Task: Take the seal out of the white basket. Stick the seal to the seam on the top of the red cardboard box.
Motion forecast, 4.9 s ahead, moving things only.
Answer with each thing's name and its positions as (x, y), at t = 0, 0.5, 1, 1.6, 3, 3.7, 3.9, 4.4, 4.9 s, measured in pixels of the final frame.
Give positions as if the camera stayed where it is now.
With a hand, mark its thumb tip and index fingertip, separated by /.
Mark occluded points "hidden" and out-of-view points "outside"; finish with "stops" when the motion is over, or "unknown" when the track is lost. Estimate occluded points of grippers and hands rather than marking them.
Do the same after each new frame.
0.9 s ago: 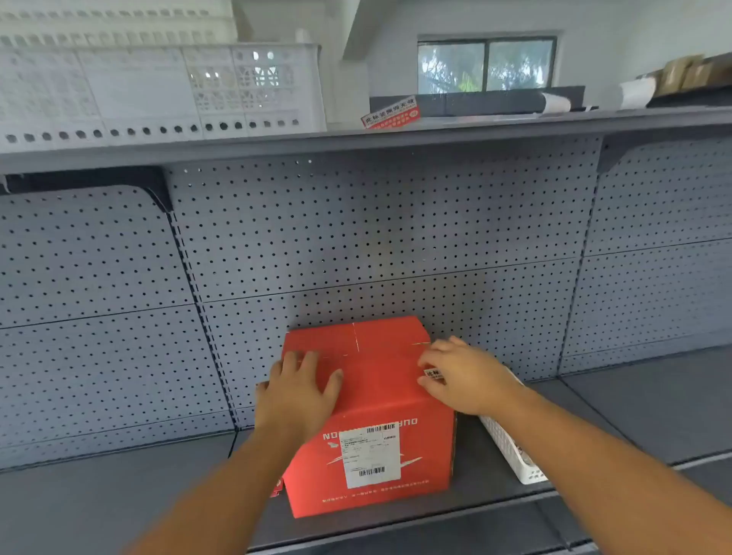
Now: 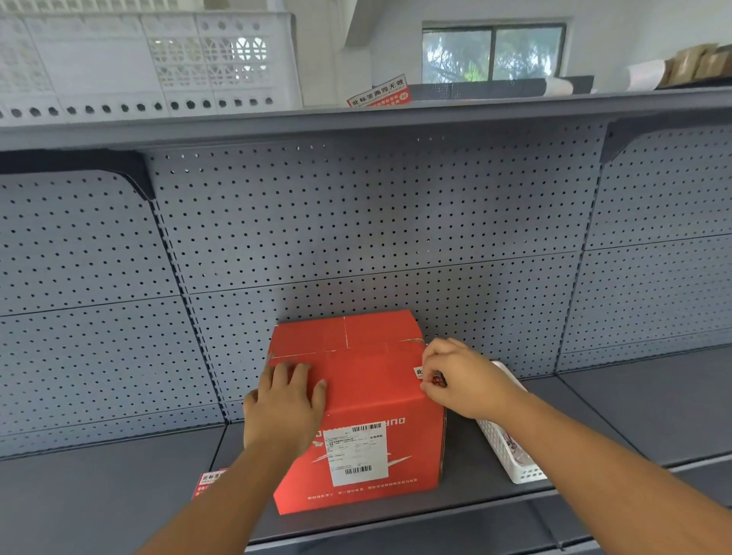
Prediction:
red and white seal sticker: (424, 373) (431, 371) (447, 367) (473, 372) (382, 318) (359, 308) (353, 313) (349, 335) (349, 339)
left hand: (320, 380)/(308, 369) (320, 380)/(308, 369) (319, 382)/(308, 371) (317, 385)/(309, 373) (375, 325)/(378, 336) (334, 309)/(341, 318) (328, 311)/(327, 330) (327, 334)/(324, 348) (327, 337)/(324, 349)
right hand: (422, 385)/(426, 386) (441, 372)/(449, 383) (462, 371)/(471, 382) (495, 370)/(512, 384) (381, 339)/(384, 342) (379, 301)/(381, 318) (373, 307)/(376, 324) (368, 327)/(371, 340) (367, 331)/(374, 342)

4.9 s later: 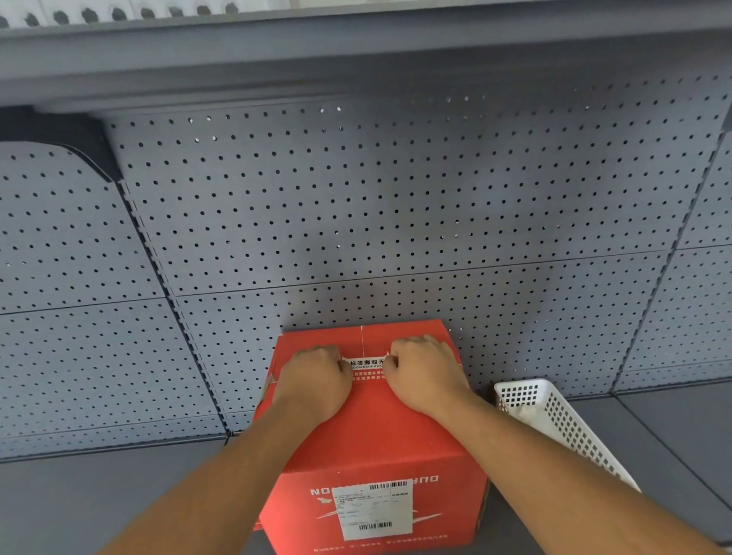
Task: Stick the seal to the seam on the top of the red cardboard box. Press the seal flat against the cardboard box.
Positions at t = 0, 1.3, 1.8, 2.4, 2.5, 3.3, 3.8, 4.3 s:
left hand: (339, 358)/(335, 372) (356, 385)/(367, 354) (354, 389)/(363, 358) (330, 398)/(343, 369) (330, 399)/(341, 374) (332, 404)/(341, 378) (361, 388)/(360, 352) (346, 386)/(335, 353)
right hand: (390, 352)/(399, 367) (385, 370)/(380, 349) (389, 372)/(385, 350) (395, 385)/(392, 362) (395, 385)/(395, 362) (392, 388)/(400, 386) (365, 377)/(372, 348) (377, 373)/(395, 346)

